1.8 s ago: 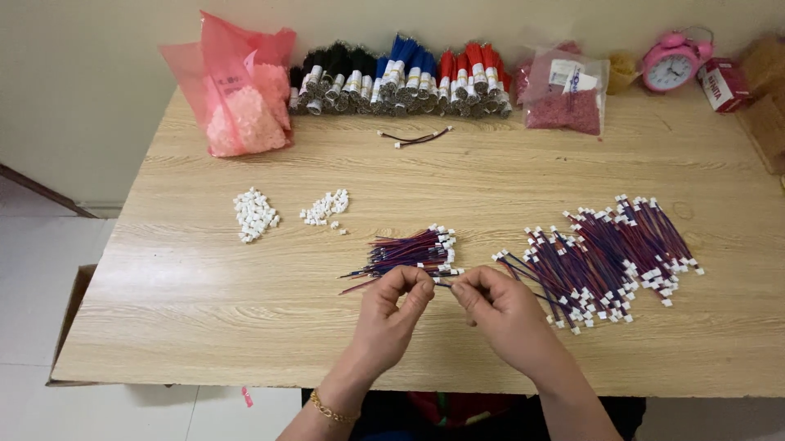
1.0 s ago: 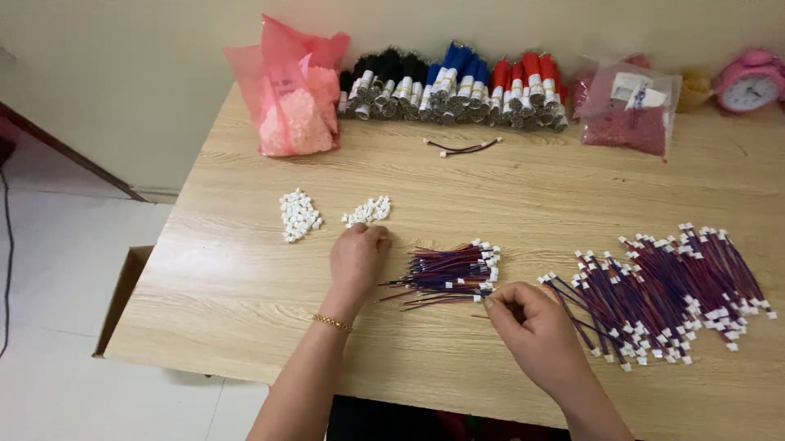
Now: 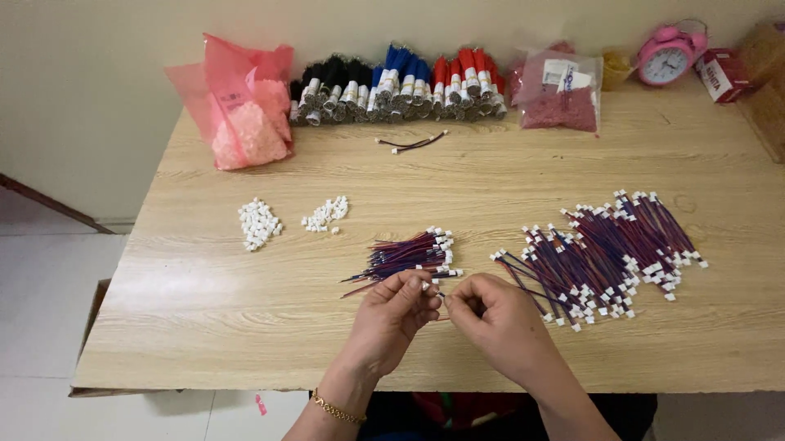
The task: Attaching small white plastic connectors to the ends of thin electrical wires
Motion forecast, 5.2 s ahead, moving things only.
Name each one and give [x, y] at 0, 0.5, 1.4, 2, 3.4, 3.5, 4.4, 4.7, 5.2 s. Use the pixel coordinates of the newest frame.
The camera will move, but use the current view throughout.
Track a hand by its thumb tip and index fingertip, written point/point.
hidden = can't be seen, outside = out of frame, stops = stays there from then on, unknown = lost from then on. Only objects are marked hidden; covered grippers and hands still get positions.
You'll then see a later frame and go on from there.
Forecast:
red and blue wire lead: [444, 301] [442, 298] [444, 301] [445, 296] [447, 289] [447, 289] [515, 285] [531, 294] [531, 294]
small white plastic connector: [426, 285] [430, 287] [434, 291] [440, 292] [437, 288] [437, 288] [498, 284] hidden hidden
left hand: [419, 282]/[428, 280] [420, 284]/[431, 279] [427, 290]/[432, 284] [434, 293]/[438, 291] [428, 287]/[433, 283] [430, 288]/[433, 284] [413, 297]/[411, 291] [413, 289]/[409, 287] [415, 295]/[411, 281]
right hand: [453, 302]/[456, 311] [450, 299]/[451, 309] [454, 306]/[457, 312] [451, 296]/[459, 307] [457, 292]/[458, 297] [455, 291]/[457, 295] [506, 274]/[512, 271] [443, 300]/[441, 285] [439, 294]/[440, 287]

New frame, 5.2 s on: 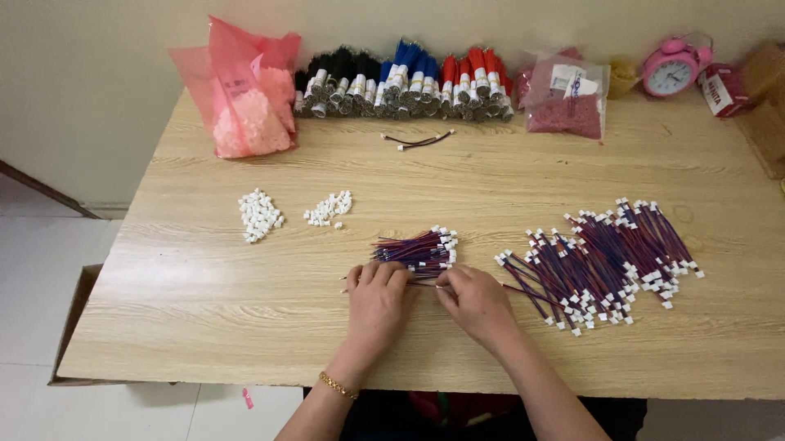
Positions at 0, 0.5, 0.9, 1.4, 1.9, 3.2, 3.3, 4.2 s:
red and blue wire lead: [422, 284] [456, 287] [459, 284] [442, 294] [441, 286] stops
left hand: [415, 291]/[412, 277] [438, 294]/[442, 292] [431, 291]/[437, 293] [437, 295]/[433, 305] [410, 274]/[427, 282] [429, 284]/[434, 283] [429, 283]/[435, 282] [428, 281]/[428, 287]
right hand: [439, 291]/[440, 284] [481, 291]/[477, 280] [487, 278]/[486, 267] [448, 297]/[450, 286] [452, 289]/[456, 304] [445, 286]/[449, 293] [445, 286]/[449, 293] [445, 293]/[447, 295]

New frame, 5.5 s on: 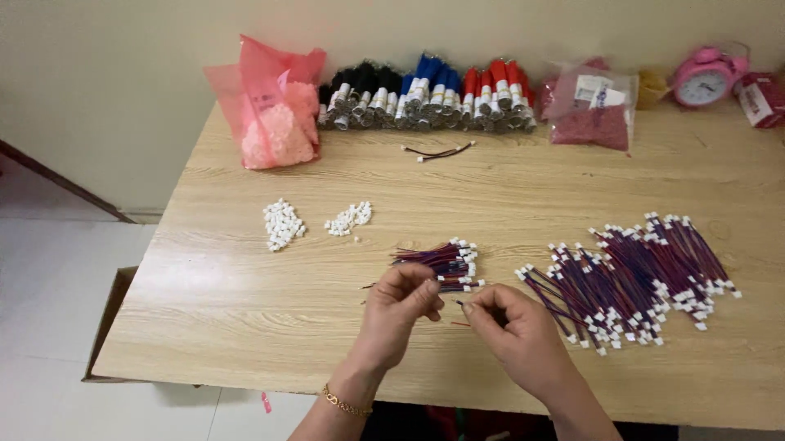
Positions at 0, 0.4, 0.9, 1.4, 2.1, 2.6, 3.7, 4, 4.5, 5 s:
red and blue wire lead: [464, 311] [477, 318] [477, 317] [472, 317] [470, 316] [470, 317] [474, 311] [478, 311] [480, 308] [520, 276]
small white plastic connector: [439, 279] [449, 290] [461, 303] [458, 305] [457, 304] [461, 301] [464, 307] [468, 308] [470, 306] [507, 273]
left hand: [435, 288]/[430, 278] [459, 305]/[463, 297] [456, 305]/[456, 292] [453, 305]/[452, 294] [452, 305]/[449, 293] [457, 308]/[454, 296] [457, 301]/[463, 293] [459, 303]/[466, 294] [459, 305]/[464, 295] [413, 271]/[414, 258]
right hand: [469, 306]/[474, 322] [481, 313]/[481, 324] [487, 318]/[490, 335] [481, 317]/[483, 329] [481, 316]/[487, 329] [481, 314]/[486, 324] [480, 317]/[486, 315] [489, 316]/[490, 314] [487, 315]/[491, 313] [519, 282]/[522, 280]

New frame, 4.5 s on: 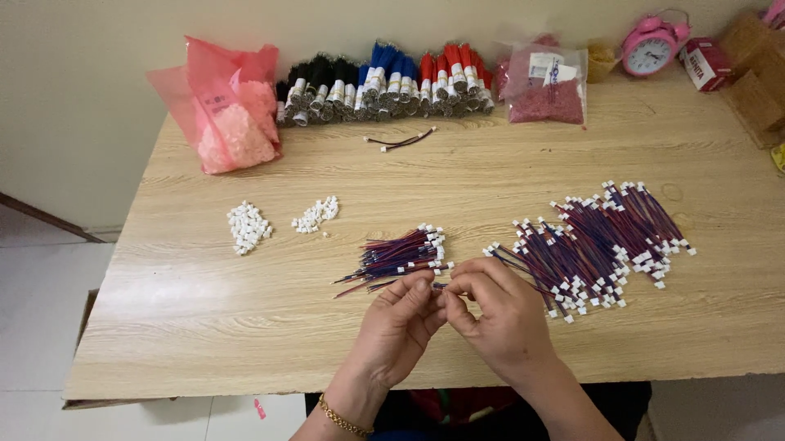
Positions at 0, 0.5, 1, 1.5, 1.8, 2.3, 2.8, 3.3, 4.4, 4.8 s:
red and blue wire lead: [442, 287] [485, 253] [500, 268] [514, 281] [514, 281] hidden hidden hidden hidden hidden
red and blue wire lead: hidden hidden hidden [409, 275] [410, 275] [427, 287] [445, 302] [446, 287] [426, 289] [427, 290]
small white plastic connector: [433, 285] [473, 251] hidden hidden hidden hidden hidden hidden hidden hidden
left hand: [424, 286]/[429, 276] [381, 258]/[380, 246] [394, 278]/[391, 270] [393, 280]/[394, 271] [391, 280]/[394, 271] [394, 276]/[396, 264] [445, 307]/[454, 306] [411, 297]/[412, 312] [401, 281]/[410, 283] [417, 287]/[417, 293]
right hand: [448, 292]/[452, 290] [485, 259]/[488, 257] [459, 276]/[459, 266] [427, 282]/[430, 263] [428, 279]/[430, 270] [461, 292]/[460, 291] [460, 302]/[456, 288] [483, 290]/[485, 264] [438, 295]/[442, 304] [438, 296]/[442, 307]

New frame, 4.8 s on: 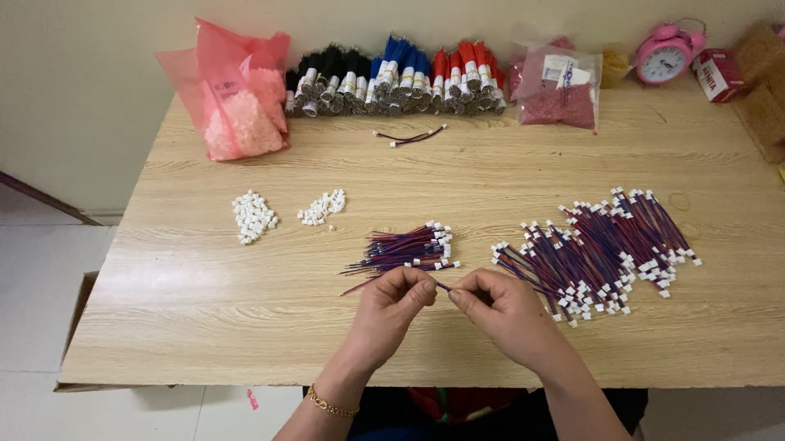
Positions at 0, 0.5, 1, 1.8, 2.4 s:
red and blue wire lead: [443, 287] [442, 288] [431, 290] [443, 283] [496, 282]
small white plastic connector: [331, 228] [331, 228] hidden hidden [471, 260]
left hand: [432, 283]/[431, 289] [430, 284]/[430, 291] [333, 234]/[332, 222] [338, 230]/[342, 221] [466, 255]/[471, 242]
right hand: [453, 294]/[457, 305] [451, 292]/[445, 294] [434, 287]/[433, 294] [445, 279]/[450, 292] [509, 272]/[507, 281]

